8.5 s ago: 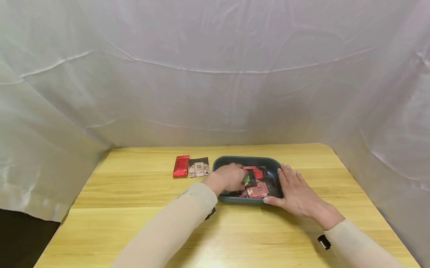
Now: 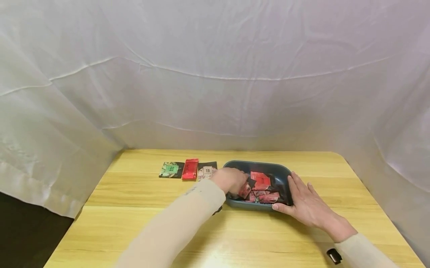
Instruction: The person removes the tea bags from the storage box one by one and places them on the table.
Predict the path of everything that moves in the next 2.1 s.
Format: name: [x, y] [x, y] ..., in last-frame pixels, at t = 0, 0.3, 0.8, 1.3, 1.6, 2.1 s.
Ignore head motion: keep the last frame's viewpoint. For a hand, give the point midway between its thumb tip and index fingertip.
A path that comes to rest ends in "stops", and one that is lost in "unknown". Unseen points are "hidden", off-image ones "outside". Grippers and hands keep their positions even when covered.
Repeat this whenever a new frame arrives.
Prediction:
pink and black tea bag: [247, 188] [246, 188] [246, 188] [252, 183] [250, 180] [241, 176]
left hand: [243, 185] [245, 186] [242, 188] [248, 186] [249, 182] [239, 175]

